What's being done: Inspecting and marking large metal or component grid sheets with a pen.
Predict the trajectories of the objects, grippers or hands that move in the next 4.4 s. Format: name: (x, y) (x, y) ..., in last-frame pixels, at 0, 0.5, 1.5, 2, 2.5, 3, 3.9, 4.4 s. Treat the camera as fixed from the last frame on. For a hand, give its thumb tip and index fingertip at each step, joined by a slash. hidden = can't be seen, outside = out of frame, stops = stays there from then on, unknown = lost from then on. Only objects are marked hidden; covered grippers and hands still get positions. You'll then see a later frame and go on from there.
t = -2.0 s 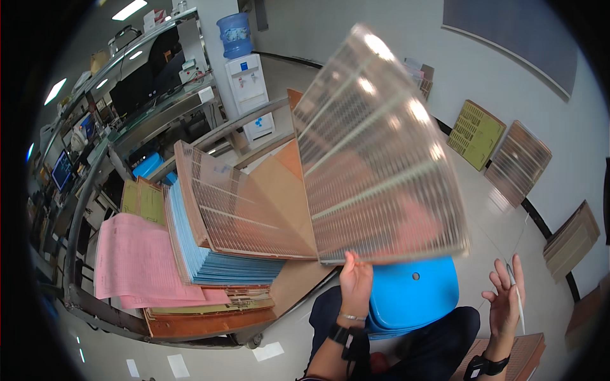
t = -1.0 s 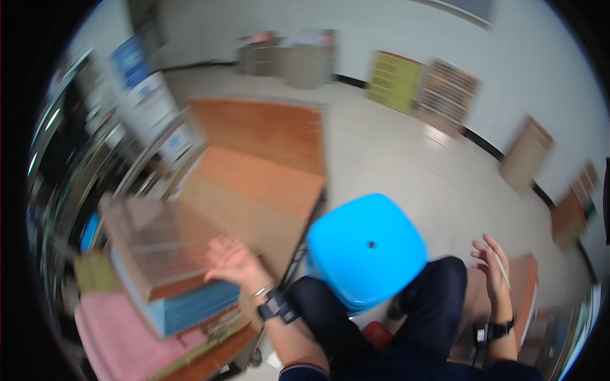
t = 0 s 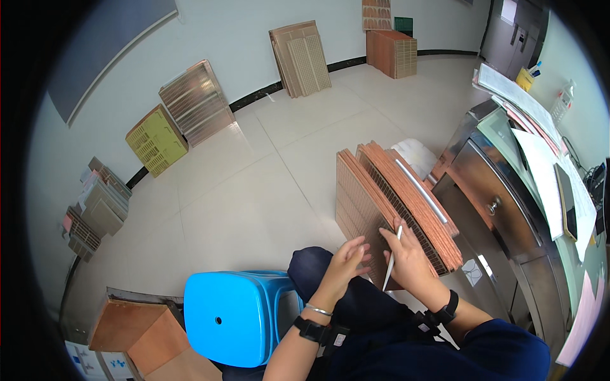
white pen: (393, 257) (381, 278) (404, 308) (388, 304) (376, 262) (361, 252) (288, 206) (341, 184)
bunch of copper grid sheets: (367, 210) (350, 235) (345, 246) (300, 284) (262, 324) (254, 325) (244, 321) (252, 284)
left hand: (362, 249)/(364, 241) (358, 237)/(350, 236) (342, 226)/(340, 233) (283, 285)/(285, 281) (240, 380)/(233, 365) (231, 380)/(227, 366) outside (236, 359)/(246, 354)
right hand: (390, 253)/(387, 231) (373, 271)/(367, 250) (387, 303)/(384, 286) (372, 300)/(370, 287) (362, 265)/(358, 272) (342, 250)/(334, 254) (273, 209)/(281, 203) (324, 185)/(332, 183)

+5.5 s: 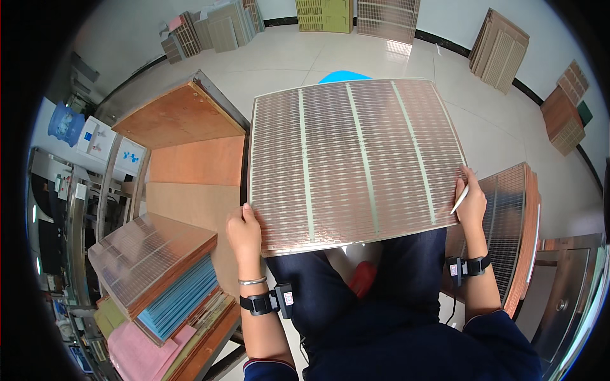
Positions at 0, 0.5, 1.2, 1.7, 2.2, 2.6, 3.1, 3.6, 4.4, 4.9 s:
white pen: (460, 199) (525, 226) (517, 241) (459, 247) (490, 210) (493, 217) (508, 245) (510, 210) (544, 232) (536, 234)
bunch of copper grid sheets: (353, 164) hidden hidden (412, 251) stops
copper grid sheet: hidden (362, 165) (373, 166) (322, 61) (299, 137) (296, 142) (315, 142) (337, 137) (340, 166) (337, 198)
left hand: (245, 206)/(249, 213) (219, 231)/(236, 232) (192, 235)/(208, 228) (309, 250)/(303, 215) (237, 237)/(238, 218) (231, 241)/(233, 224) (221, 249)/(223, 233) (191, 248)/(215, 225) (223, 250)/(230, 236) (224, 253)/(230, 239)
right hand: (464, 179)/(467, 167) (510, 198)/(503, 181) (503, 215)/(485, 197) (437, 224)/(420, 193) (471, 178)/(462, 175) (472, 180)/(455, 176) (492, 212)/(456, 202) (490, 188)/(469, 162) (540, 185)/(534, 171) (527, 190)/(519, 180)

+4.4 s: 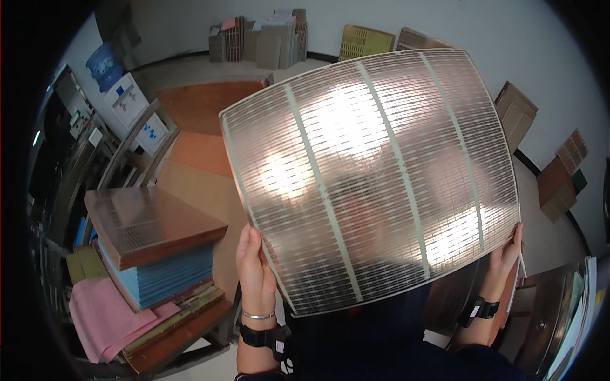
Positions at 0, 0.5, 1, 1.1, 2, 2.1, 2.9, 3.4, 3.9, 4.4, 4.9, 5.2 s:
white pen: (522, 262) (515, 261) (513, 264) (513, 264) (499, 267) (497, 269) (480, 258) (478, 210) (409, 216) (432, 209) (439, 202) (441, 203)
copper grid sheet: (372, 181) (362, 206) (363, 207) (367, 204) (360, 195) (355, 192) (348, 168) outside (274, 160) (283, 169) (284, 171) (288, 170)
left hand: (252, 227)/(262, 218) (243, 237)/(252, 225) (231, 246)/(237, 234) (231, 247)/(237, 236) (216, 253)/(224, 248) (215, 255)/(223, 249) (193, 222)/(203, 212) (280, 156)/(271, 117) (191, 248)/(221, 234) (230, 254)/(248, 242) (221, 254)/(240, 243) (220, 252)/(234, 243)
right hand: (520, 224)/(515, 212) (508, 226)/(502, 218) (507, 228)/(495, 222) (507, 228)/(493, 221) (480, 243)/(470, 250) (476, 248)/(468, 254) (461, 242)/(458, 243) (470, 160)/(469, 155) (391, 210)/(384, 207) (419, 198)/(424, 178) (422, 192)/(421, 182) (423, 189)/(423, 179)

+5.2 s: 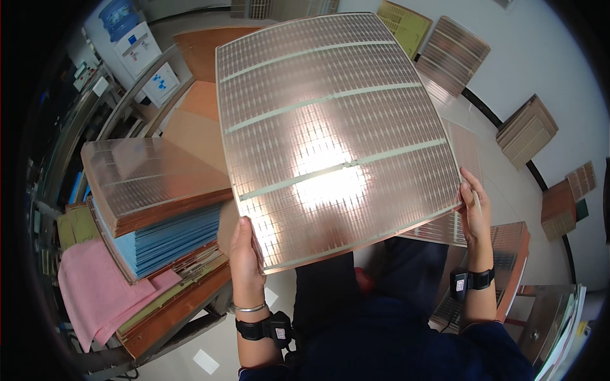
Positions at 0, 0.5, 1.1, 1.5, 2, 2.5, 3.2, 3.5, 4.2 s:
white pen: (476, 199) (484, 213) (481, 218) (490, 213) (484, 233) (533, 233) (526, 257) (526, 260) (515, 259)
copper grid sheet: (334, 133) (349, 136) (352, 134) (354, 138) (390, 75) (405, 110) (400, 174) (409, 182) (400, 171)
left hand: (240, 217)/(257, 207) (236, 218)/(250, 211) (232, 215)/(247, 212) (223, 216)/(246, 213) (200, 207)/(227, 163) (271, 192)/(276, 176) (240, 195)/(248, 190) (241, 201)/(249, 194) (225, 209)/(237, 202)
right hand: (463, 182)/(461, 171) (470, 188)/(462, 177) (466, 188)/(457, 175) (468, 190)/(456, 180) (473, 198)/(463, 180) (531, 198)/(528, 183) (522, 222)/(521, 204) (521, 227)/(519, 210) (511, 233)/(506, 218)

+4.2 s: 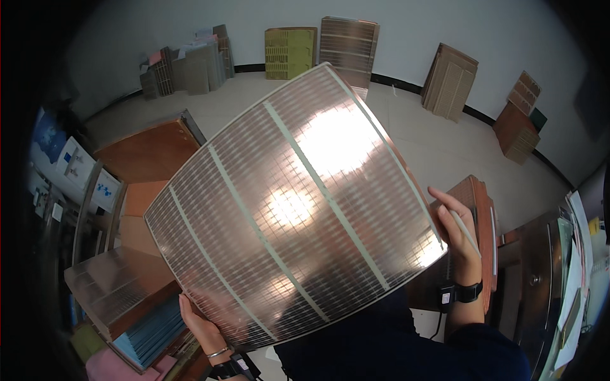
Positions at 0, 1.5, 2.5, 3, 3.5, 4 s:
white pen: (462, 230) hidden (386, 216) (413, 209) (408, 211) (369, 191)
copper grid sheet: (291, 210) (258, 229) (234, 184) (216, 206) (220, 201) (186, 193)
left hand: (181, 295)/(189, 286) (156, 235)/(164, 226) (254, 277)/(247, 254) (215, 292)/(218, 274) (210, 290)/(211, 275) (200, 293)/(206, 275)
right hand: (442, 207)/(432, 192) (442, 150)/(425, 139) (363, 191)/(353, 178) (383, 188)/(375, 187) (375, 195)/(367, 188) (329, 175)/(319, 166)

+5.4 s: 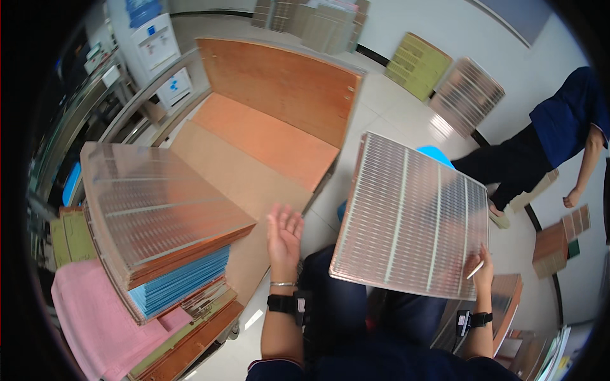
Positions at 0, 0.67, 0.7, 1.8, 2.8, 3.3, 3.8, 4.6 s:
white pen: (476, 270) (464, 293) (463, 292) (503, 313) (452, 278) (486, 269) (491, 275) (482, 274)
bunch of copper grid sheets: (415, 217) (424, 230) (422, 230) hidden (473, 245) stops
copper grid sheet: hidden hidden hidden (466, 231) (405, 176) (381, 183) (398, 191) (394, 196)
left hand: (255, 221)/(266, 206) (330, 224)/(321, 231) (330, 223)/(321, 231) (311, 203)/(314, 219) (357, 276)/(347, 246) (285, 258)/(297, 247) (261, 252)/(275, 252) (215, 254)/(244, 239)
right hand: (475, 254)/(480, 244) (473, 282)/(478, 275) (473, 282)/(478, 274) (502, 291)/(496, 278) (442, 256)/(433, 245) (477, 247)/(472, 235) (484, 250)/(481, 238) (467, 254)/(454, 240)

